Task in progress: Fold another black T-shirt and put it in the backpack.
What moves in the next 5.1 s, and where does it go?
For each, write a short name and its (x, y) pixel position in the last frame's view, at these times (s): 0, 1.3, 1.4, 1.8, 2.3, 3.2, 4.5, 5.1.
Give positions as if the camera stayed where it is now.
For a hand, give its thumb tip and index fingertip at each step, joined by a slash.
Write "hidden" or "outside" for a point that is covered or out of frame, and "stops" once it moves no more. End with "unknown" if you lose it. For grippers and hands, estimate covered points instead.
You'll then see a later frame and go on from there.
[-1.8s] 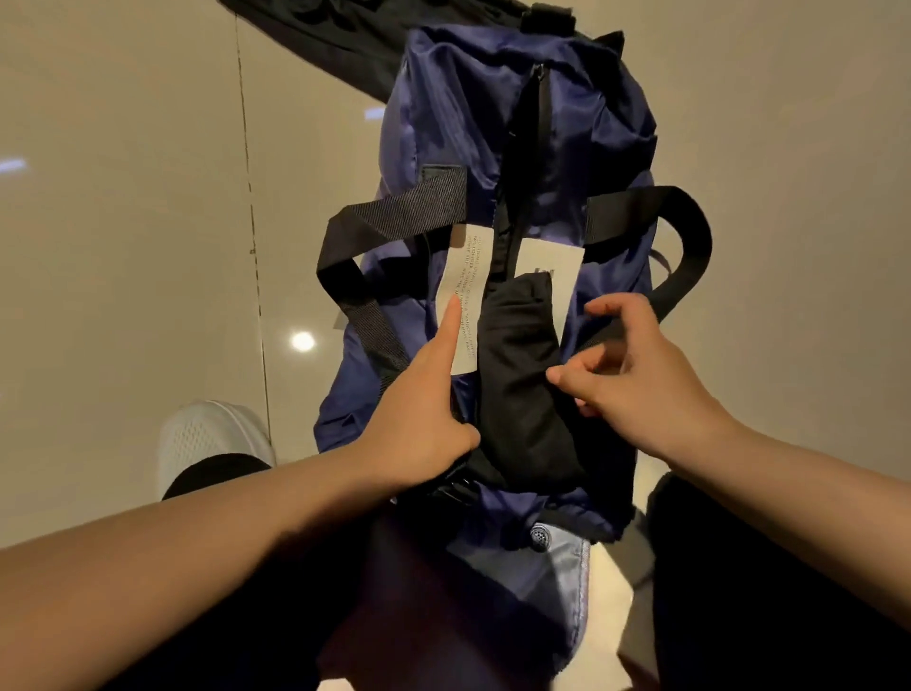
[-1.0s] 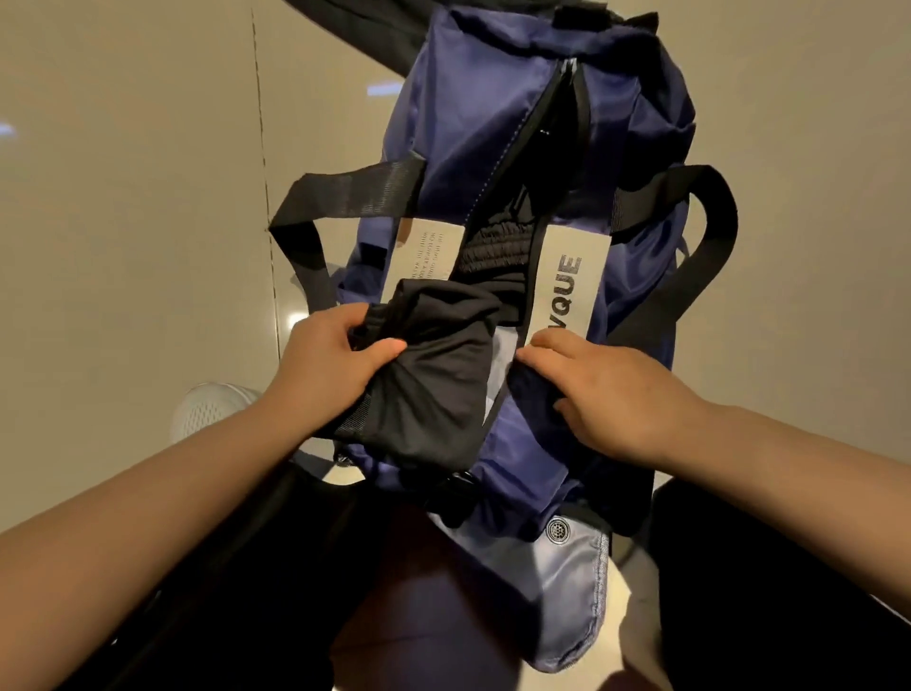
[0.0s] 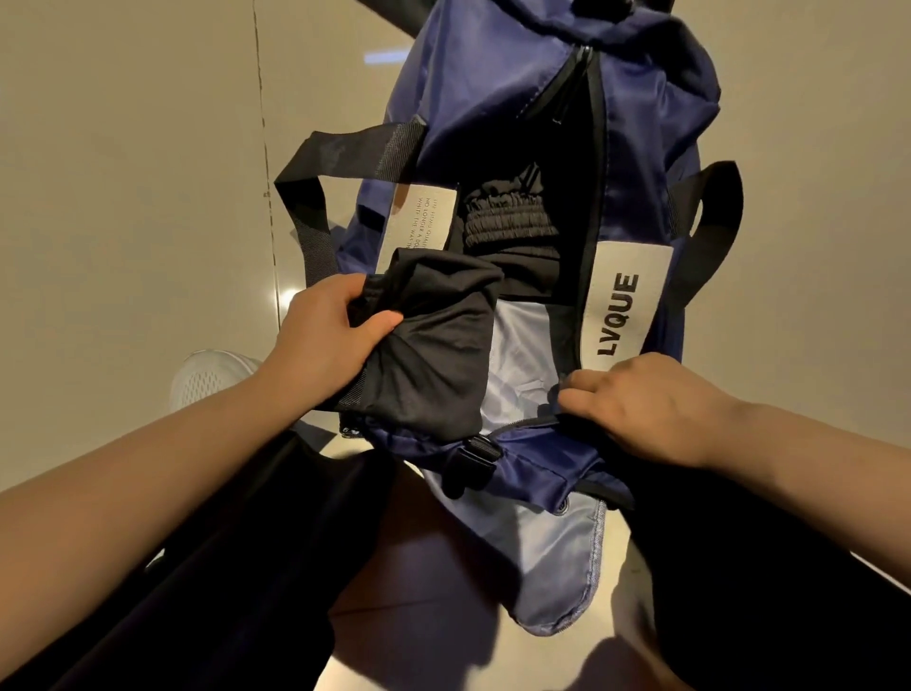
folded black T-shirt: (423, 345) (458, 360) (494, 357) (564, 340) (576, 366) (581, 383) (596, 397) (534, 375)
blue duffel backpack: (527, 249) (549, 243) (559, 246) (603, 264) (612, 271) (632, 287) (673, 307) (571, 282)
left hand: (397, 306)/(392, 285) (443, 325)/(434, 297) (507, 317)/(496, 293) (575, 358)/(575, 329) (591, 444)/(611, 368) (616, 465)/(632, 349) (640, 499)/(653, 382) (475, 370)/(503, 296)
right hand: (604, 413)/(576, 407) (588, 395)/(569, 366) (602, 406)/(588, 375) (678, 424)/(662, 329) (693, 477)/(661, 472) (756, 479)/(742, 505) (807, 523)/(792, 541) (580, 412)/(569, 390)

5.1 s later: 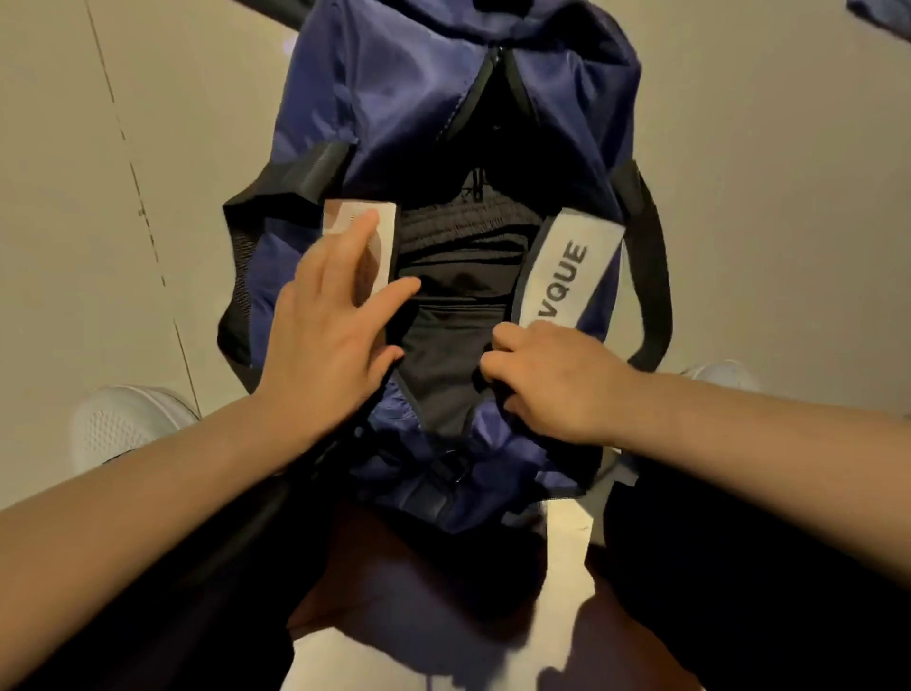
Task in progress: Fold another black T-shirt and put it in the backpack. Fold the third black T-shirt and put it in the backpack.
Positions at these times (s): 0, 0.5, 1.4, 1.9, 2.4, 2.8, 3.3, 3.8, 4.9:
folded black T-shirt: (448, 356) (392, 357) (334, 361) (429, 358) (364, 323) (141, 212) outside outside outside
blue duffel backpack: (455, 256) (459, 257) (432, 247) (459, 270) (366, 252) (114, 161) outside outside outside
black T-shirt with gray stripes: (278, 9) (278, 9) (278, 9) (278, 9) (278, 9) (278, 9) (278, 9) outside (373, 240)
left hand: (389, 361)/(400, 281) (286, 334)/(298, 222) (211, 353)/(224, 187) (384, 405)/(377, 289) (335, 368)/(285, 269) (118, 237)/outside outside (214, 181)/(212, 137) (328, 302)/(318, 282)
right hand: (497, 385)/(487, 365) (440, 425)/(431, 359) (337, 405)/(308, 324) (510, 423)/(530, 308) (440, 356)/(421, 244) (217, 205)/(152, 99) outside outside (338, 207)/(327, 181)

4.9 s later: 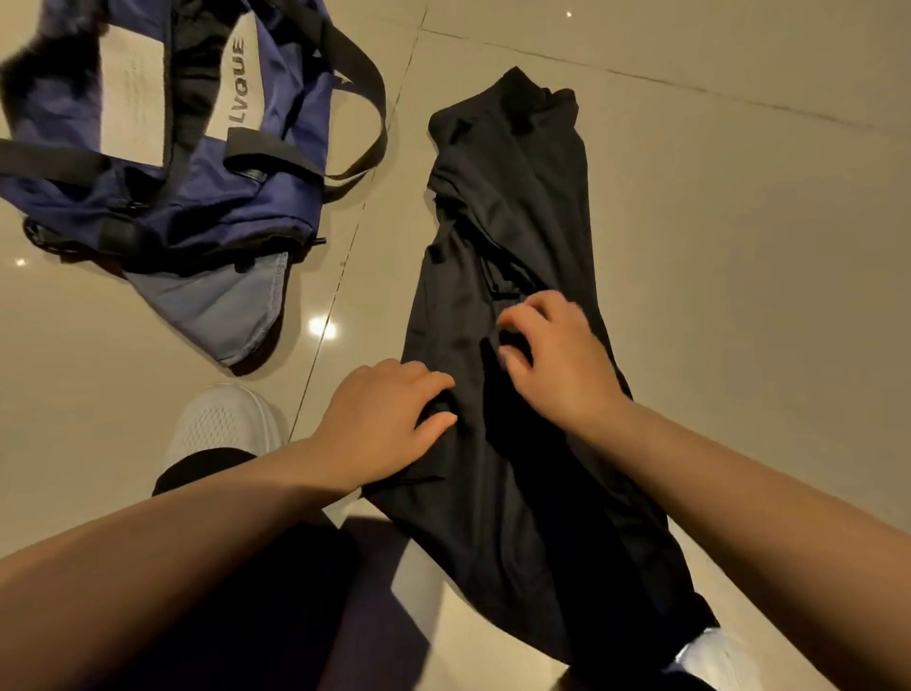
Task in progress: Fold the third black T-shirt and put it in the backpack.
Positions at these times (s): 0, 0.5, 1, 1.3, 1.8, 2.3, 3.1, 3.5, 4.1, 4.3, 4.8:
black T-shirt with gray stripes: (520, 385) (494, 391) (456, 441) (450, 438) (440, 454) (435, 456) outside hidden hidden hidden hidden
left hand: (457, 415)/(448, 386) (426, 320)/(425, 295) (409, 399)/(404, 341) (402, 400)/(391, 352) (383, 418)/(386, 389) (353, 364)/(359, 352) unknown
right hand: (502, 342)/(502, 317) (484, 457)/(469, 449) (468, 478)/(464, 451) (472, 489)/(470, 439) (460, 583)/(445, 494) (468, 559)/(450, 495) unknown

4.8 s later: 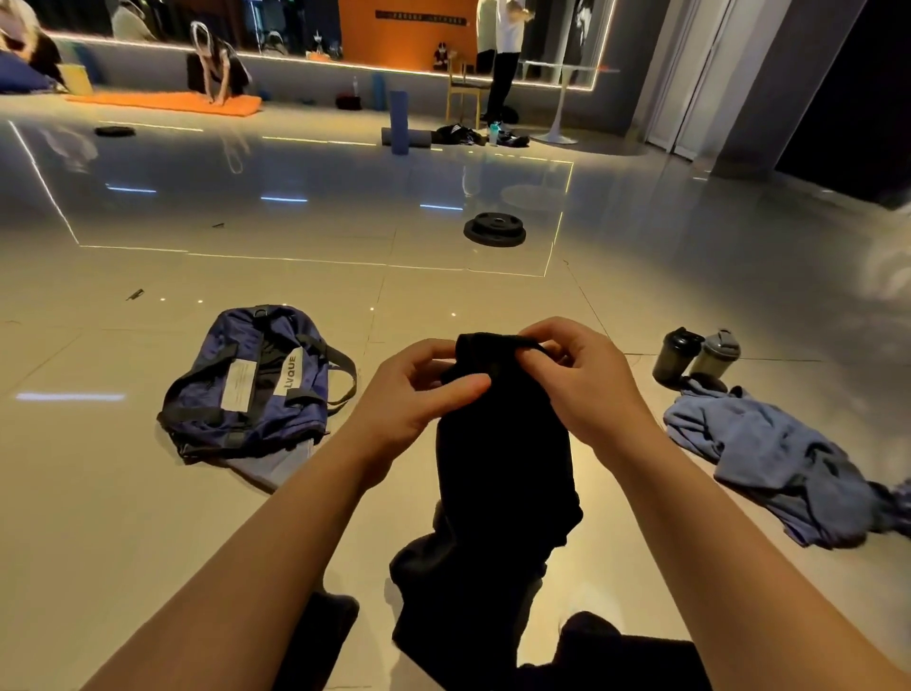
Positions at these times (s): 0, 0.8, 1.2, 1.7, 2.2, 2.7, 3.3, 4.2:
black T-shirt with gray stripes: (491, 506) (445, 529) (442, 524) (444, 519) (453, 511) (459, 501) (442, 507) (447, 521)
left hand: (483, 376)/(480, 349) (442, 355)/(447, 347) (424, 349)/(426, 346) (408, 346)/(414, 339) (400, 335)/(404, 327) (404, 337)/(409, 329) (396, 337)/(399, 333) (420, 342)/(419, 338)
right hand: (515, 341)/(507, 334) (422, 395)/(457, 378) (459, 371)/(448, 370) (462, 401)/(456, 395) (447, 390)/(467, 356) (506, 349)/(506, 366) (494, 393)/(477, 397) (451, 400)/(466, 397)

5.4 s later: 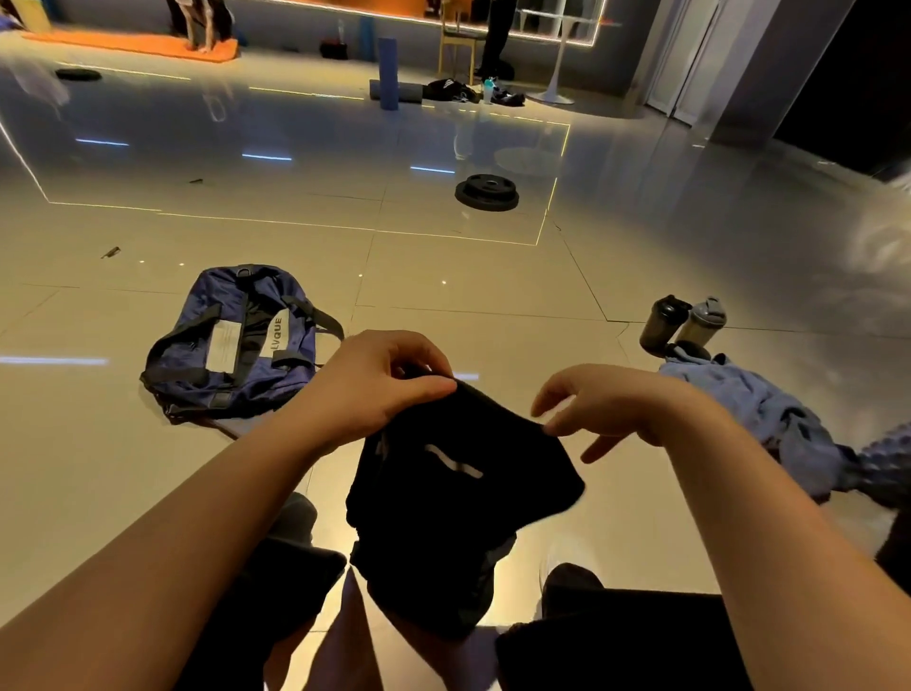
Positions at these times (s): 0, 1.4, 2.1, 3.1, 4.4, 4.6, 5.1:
black T-shirt with gray stripes: (448, 492) (477, 488) (464, 480) (476, 474) (488, 477) (469, 476) (461, 483)
left hand: (450, 378)/(456, 375) (486, 369)/(473, 343) (439, 348)/(434, 316) (462, 334)/(473, 337) (428, 364)/(428, 370) (454, 353)/(447, 367) (448, 405)/(456, 354)
right hand: (542, 429)/(523, 418) (521, 391)/(481, 374) (469, 355)/(462, 360) (508, 359)/(496, 324) (612, 340)/(616, 315) (512, 357)/(512, 327) (482, 362)/(478, 359)

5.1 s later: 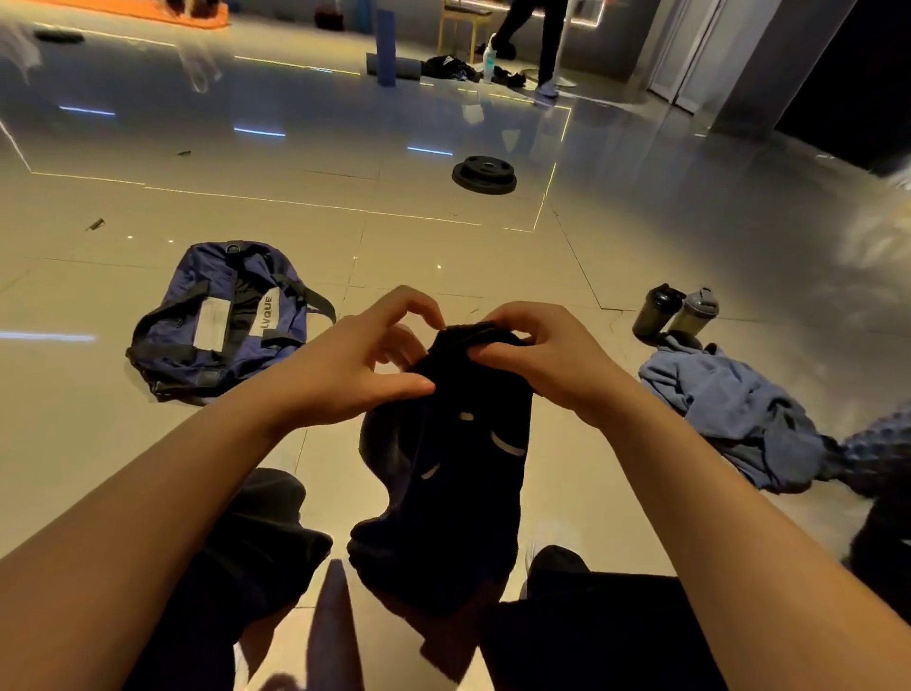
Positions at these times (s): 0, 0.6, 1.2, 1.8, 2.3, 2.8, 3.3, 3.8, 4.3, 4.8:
black T-shirt with gray stripes: (448, 463) (446, 469) (452, 456) (485, 364) (469, 194) (467, 387) (446, 408) (446, 421) (447, 433) (451, 432)
left hand: (437, 385)/(447, 333) (428, 384)/(468, 337) (393, 380)/(407, 309) (333, 212)/(307, 45) unknown
right hand: (473, 342)/(469, 339) (478, 336)/(480, 335) (534, 349)/(526, 313) (775, 274)/(829, 167) unknown

